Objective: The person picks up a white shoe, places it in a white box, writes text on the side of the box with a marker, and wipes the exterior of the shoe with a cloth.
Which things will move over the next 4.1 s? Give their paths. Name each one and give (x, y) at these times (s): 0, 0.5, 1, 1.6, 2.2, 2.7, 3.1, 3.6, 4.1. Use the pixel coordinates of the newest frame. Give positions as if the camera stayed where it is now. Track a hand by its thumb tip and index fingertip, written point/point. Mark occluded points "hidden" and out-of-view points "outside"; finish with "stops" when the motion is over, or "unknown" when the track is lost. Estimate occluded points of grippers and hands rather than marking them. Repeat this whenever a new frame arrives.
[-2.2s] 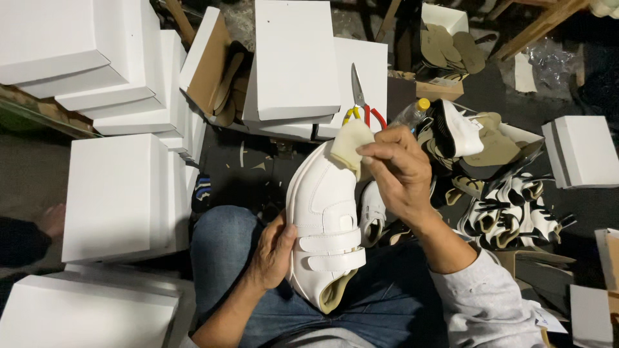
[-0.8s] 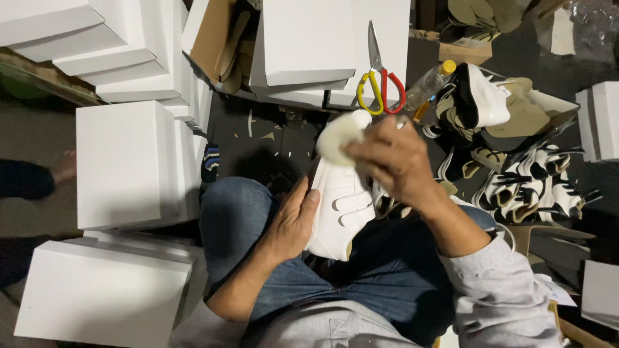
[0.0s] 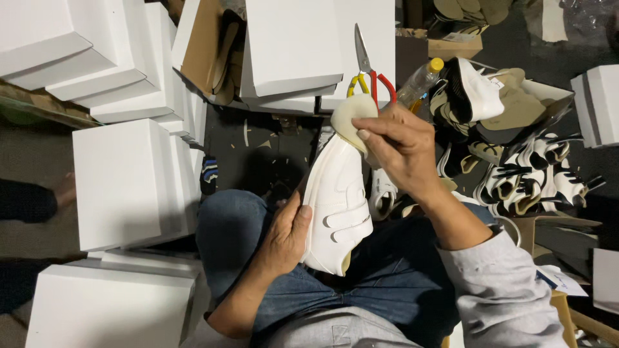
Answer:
white velcro-strap sneaker: (337, 205) (330, 210) (336, 217) (312, 200) (328, 215) (330, 226) (396, 266) stops
beige wiping cloth: (352, 120) (364, 125) (357, 129) (360, 155) (372, 132) (385, 140) (492, 236) (498, 235) (502, 266)
left hand: (306, 211)/(314, 184) (297, 209)/(312, 191) (299, 206)/(322, 198) (277, 201)/(302, 191) (296, 213)/(317, 200) (298, 212)/(314, 201) (382, 237)/(395, 253) (406, 233)/(410, 233) (390, 236)/(403, 234)
right hand: (359, 145)/(352, 137) (369, 135)/(368, 122) (362, 154)/(355, 147) (358, 150)/(359, 138) (378, 144)/(376, 134) (396, 156)/(392, 148) (492, 242)/(491, 237) (495, 239)/(494, 237) (500, 266)/(505, 262)

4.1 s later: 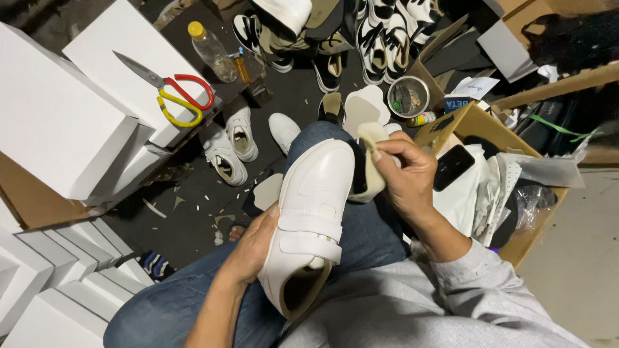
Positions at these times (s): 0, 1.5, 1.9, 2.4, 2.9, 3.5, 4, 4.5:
white velcro-strap sneaker: (309, 224) (293, 212) (254, 188) (269, 190) (273, 203) (285, 220) (282, 210) (268, 190)
beige wiping cloth: (370, 157) (332, 149) (325, 147) (321, 169) (326, 146) (304, 168) (317, 146) (305, 157)
left hand: (277, 213)/(294, 195) (234, 215)/(279, 190) (208, 253)/(210, 197) (251, 258)/(222, 205) (264, 280)/(234, 206) (279, 284)/(244, 225) (276, 282)/(241, 214) (239, 240)/(212, 200)
right hand: (369, 158)/(369, 152) (340, 150)/(329, 144) (331, 150)/(320, 139) (331, 174)/(317, 162) (338, 164)/(327, 149) (329, 181)/(308, 172) (337, 167)/(321, 151) (322, 178)/(309, 160)

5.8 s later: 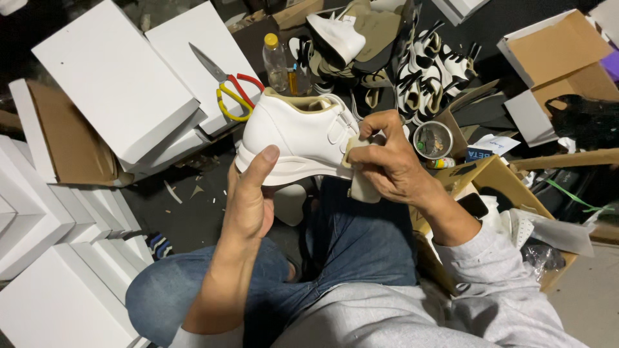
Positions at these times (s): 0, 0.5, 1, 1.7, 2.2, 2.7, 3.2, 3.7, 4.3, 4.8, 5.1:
white velcro-strap sneaker: (302, 138) (297, 139) (299, 126) (298, 133) (296, 135) (297, 146) (299, 145) (306, 140) (310, 134) stops
beige wiping cloth: (360, 172) (359, 158) (364, 164) (362, 163) (378, 153) (363, 172) (362, 171) (365, 168) (366, 164) (360, 172) (350, 176)
left hand: (280, 156)/(275, 128) (266, 156)/(255, 143) (283, 145)/(259, 132) (281, 149)/(259, 138) (268, 147)/(254, 138) (273, 155)/(258, 145) (284, 152)/(258, 144) (295, 145)/(263, 140) (300, 134)/(264, 135) (307, 138)/(268, 136) (301, 142)/(263, 139)
right hand: (357, 166)/(353, 168) (370, 138)/(363, 140) (358, 157)/(353, 158) (362, 155)/(357, 148) (398, 127)/(390, 127) (361, 163)/(356, 162) (364, 165)/(367, 169) (372, 172)/(375, 174) (373, 165)/(381, 168) (370, 172)/(377, 178) (354, 195)/(357, 205)

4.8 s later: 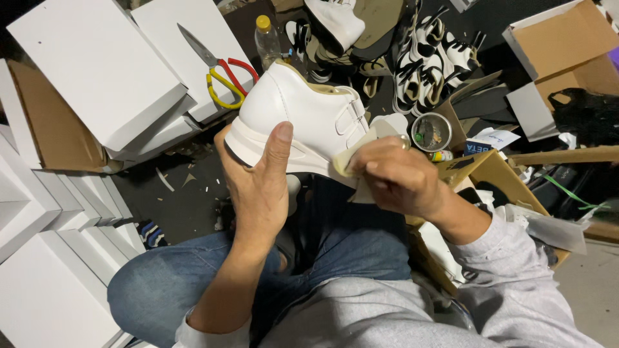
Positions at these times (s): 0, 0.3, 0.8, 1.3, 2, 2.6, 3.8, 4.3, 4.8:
white velcro-strap sneaker: (302, 126) (302, 125) (294, 139) (291, 143) (286, 171) (286, 180) (289, 183) (292, 180) (291, 178)
beige wiping cloth: (352, 166) (341, 170) (400, 165) (388, 160) (331, 192) (338, 198) (350, 192) (350, 211) (355, 193)
left hand: (295, 129)/(256, 126) (289, 133)/(251, 129) (254, 142)/(245, 126) (248, 150)/(240, 130) (206, 160)/(233, 136) (206, 165)/(233, 139) (204, 168)/(233, 141) (207, 164)/(236, 142) (205, 178)/(242, 147)
right hand: (363, 166)/(370, 174) (346, 190)/(348, 202) (425, 139)/(431, 139) (401, 142)/(407, 136) (334, 188)/(328, 188) (343, 207)/(336, 200) (357, 199)/(350, 192) (355, 218)/(349, 215) (364, 201)/(356, 193)

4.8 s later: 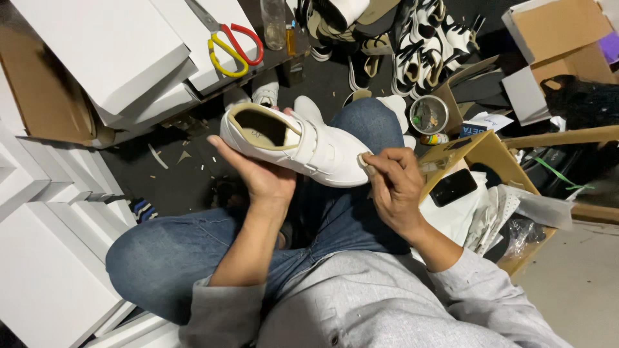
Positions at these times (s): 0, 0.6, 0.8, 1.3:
white velcro-strap sneaker: (298, 145) (235, 132) (246, 146) (210, 161)
beige wiping cloth: (365, 159) (280, 213) (272, 189) (267, 228)
left hand: (213, 139)/(247, 114) (204, 139)/(268, 115) (217, 143)/(263, 132) (173, 155)/(238, 148)
right hand: (373, 167)/(366, 158) (300, 214)/(281, 216) (291, 182)/(271, 192) (289, 225)/(268, 235)

